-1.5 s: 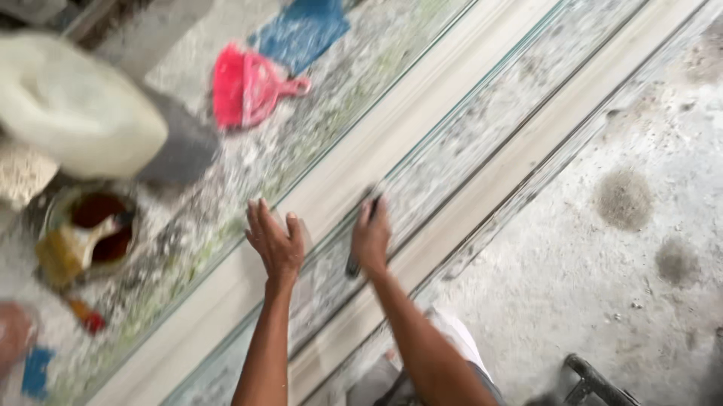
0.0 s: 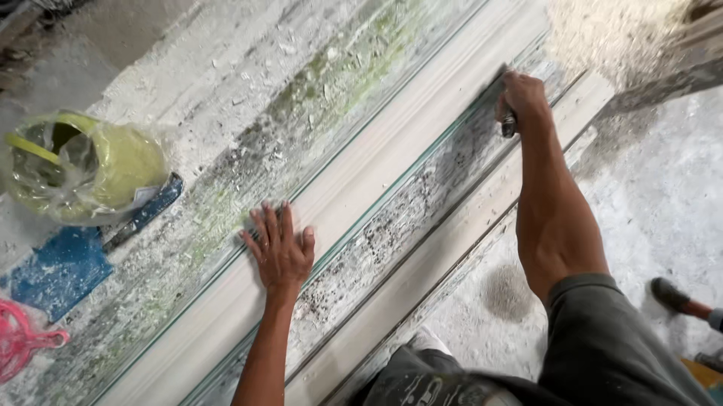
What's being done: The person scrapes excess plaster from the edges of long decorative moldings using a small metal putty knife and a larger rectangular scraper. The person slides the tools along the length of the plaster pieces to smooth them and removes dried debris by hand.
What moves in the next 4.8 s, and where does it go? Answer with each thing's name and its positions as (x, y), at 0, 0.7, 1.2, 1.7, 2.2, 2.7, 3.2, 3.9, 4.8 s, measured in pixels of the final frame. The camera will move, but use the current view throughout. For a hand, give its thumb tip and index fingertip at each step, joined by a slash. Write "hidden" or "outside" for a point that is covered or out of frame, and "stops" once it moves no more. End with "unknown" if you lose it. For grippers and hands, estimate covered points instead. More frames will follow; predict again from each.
small metal putty knife with dark handle: (507, 104) (564, 82) outside (591, 28) (407, 95) (478, 26) outside (253, 226) (118, 371)
left hand: (310, 229)/(282, 204) (299, 229)/(267, 210) (302, 229)/(272, 212) (304, 234)/(270, 215) (301, 228)/(271, 211) (290, 235)/(267, 217) (267, 270)/(245, 294) (268, 273)/(248, 311) outside
right hand: (489, 102)/(497, 91) (561, 78)/(567, 56) outside outside/(584, 11) (409, 95)/(389, 93) (476, 18)/(469, 22) outside (260, 217)/(239, 245) (126, 367)/(106, 385)

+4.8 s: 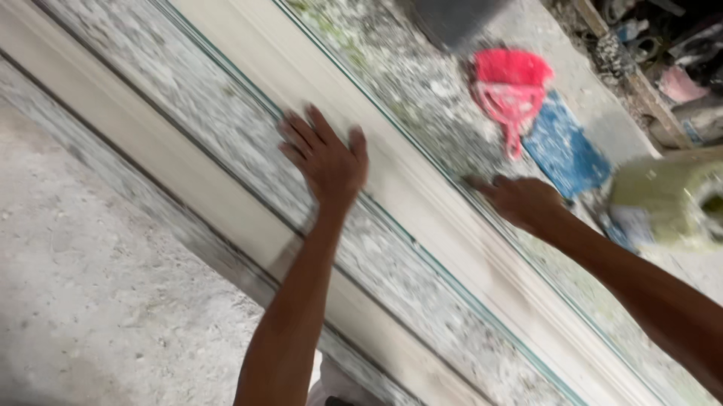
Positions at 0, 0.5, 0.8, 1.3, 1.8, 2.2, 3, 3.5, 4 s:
small metal putty knife with dark handle: (495, 191) outside outside outside outside outside outside outside outside
left hand: (356, 128)/(308, 106) (291, 63)/(246, 31) outside outside outside outside outside outside outside
right hand: (495, 197)/(469, 170) outside outside outside outside outside outside outside outside

